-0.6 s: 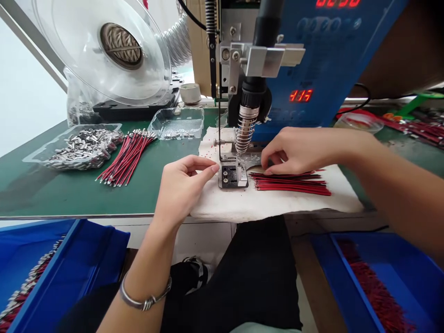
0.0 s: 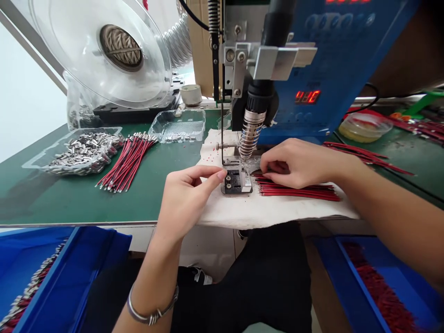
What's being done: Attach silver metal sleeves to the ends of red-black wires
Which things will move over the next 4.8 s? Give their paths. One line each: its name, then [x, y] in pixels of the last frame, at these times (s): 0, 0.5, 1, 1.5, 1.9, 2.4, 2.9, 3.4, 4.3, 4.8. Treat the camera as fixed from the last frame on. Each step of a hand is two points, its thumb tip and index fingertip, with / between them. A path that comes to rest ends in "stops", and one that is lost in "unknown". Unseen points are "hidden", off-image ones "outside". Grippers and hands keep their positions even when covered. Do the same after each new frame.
red-black wire: hidden [281, 173] [279, 165] [277, 159] [276, 162] stops
silver metal sleeve: [227, 171] [225, 170] [228, 157] [237, 162] [238, 163] [241, 165] stops
left hand: [225, 172]/[223, 175] [223, 170]/[221, 174] [230, 153]/[227, 163] [234, 163]/[233, 168] [237, 161]/[236, 166] [239, 162]/[238, 167] [238, 164]/[238, 167] [238, 164]/[237, 168] [238, 164]/[232, 171] [238, 165]/[232, 172]
right hand: [270, 175]/[271, 178] [271, 169]/[276, 174] [261, 167]/[269, 169] [255, 166]/[264, 171] [252, 170]/[258, 175] [250, 168]/[258, 176] stops

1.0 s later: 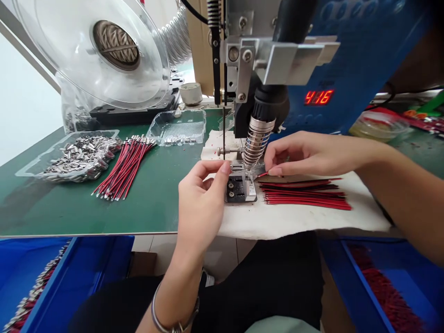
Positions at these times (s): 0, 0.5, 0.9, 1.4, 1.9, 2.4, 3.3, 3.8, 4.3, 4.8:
silver metal sleeve: [231, 165] [240, 170] [242, 171] [244, 173] stops
left hand: [233, 161]/[230, 170] [238, 170]/[237, 175] [240, 169]/[240, 173] [243, 170]/[242, 175] [241, 172]/[241, 175] [242, 172]/[240, 176] [242, 172]/[235, 179] stops
right hand: [267, 175]/[275, 176] [260, 174]/[270, 179] [257, 179]/[263, 183] [255, 177]/[263, 184] [255, 175]/[264, 183] stops

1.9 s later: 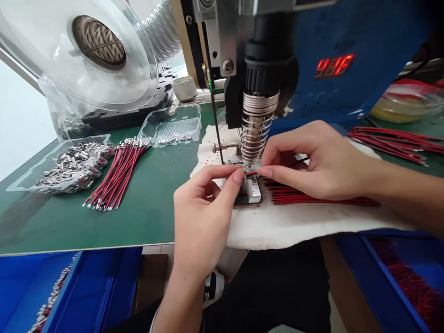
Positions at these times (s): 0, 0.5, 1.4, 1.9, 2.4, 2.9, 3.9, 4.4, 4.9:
red-black wire: [294, 163] [295, 166] [292, 166] [292, 166] [293, 165] [291, 165] [287, 169] stops

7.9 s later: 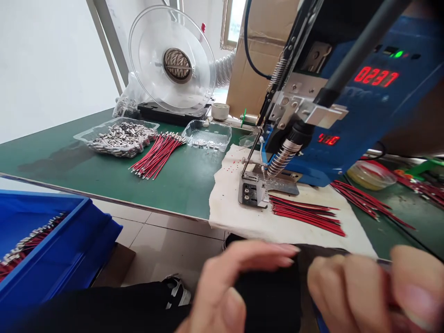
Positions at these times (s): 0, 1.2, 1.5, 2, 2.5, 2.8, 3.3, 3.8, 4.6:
left hand: [241, 280]/[291, 253] [216, 173]/[203, 196] [215, 175]/[203, 196] [214, 173]/[205, 194] stops
right hand: [413, 320]/[345, 309] [275, 188]/[274, 188] [279, 185]/[276, 188] [282, 184]/[276, 190] [279, 187]/[273, 193] [280, 186]/[273, 193] [280, 187]/[276, 192] stops

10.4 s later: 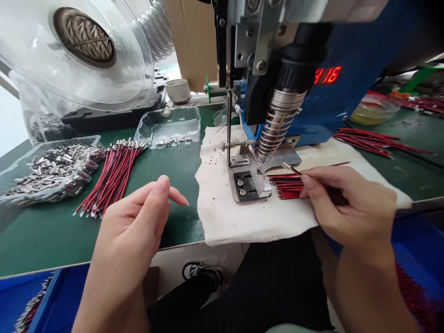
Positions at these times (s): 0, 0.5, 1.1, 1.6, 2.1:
red-black wire: [312, 182] [345, 299] [306, 263] [263, 249] [301, 209]
silver metal sleeve: [287, 166] outside [302, 221] [271, 200] [282, 178]
left hand: [170, 174]/[180, 205] [280, 283]/[294, 267] [237, 279]/[236, 256] [254, 283]/[258, 309] [60, 174]/[49, 177]
right hand: [300, 177]/[301, 175] [317, 270]/[334, 297] [294, 249]/[291, 245] [252, 272]/[247, 278] [295, 219]/[290, 211]

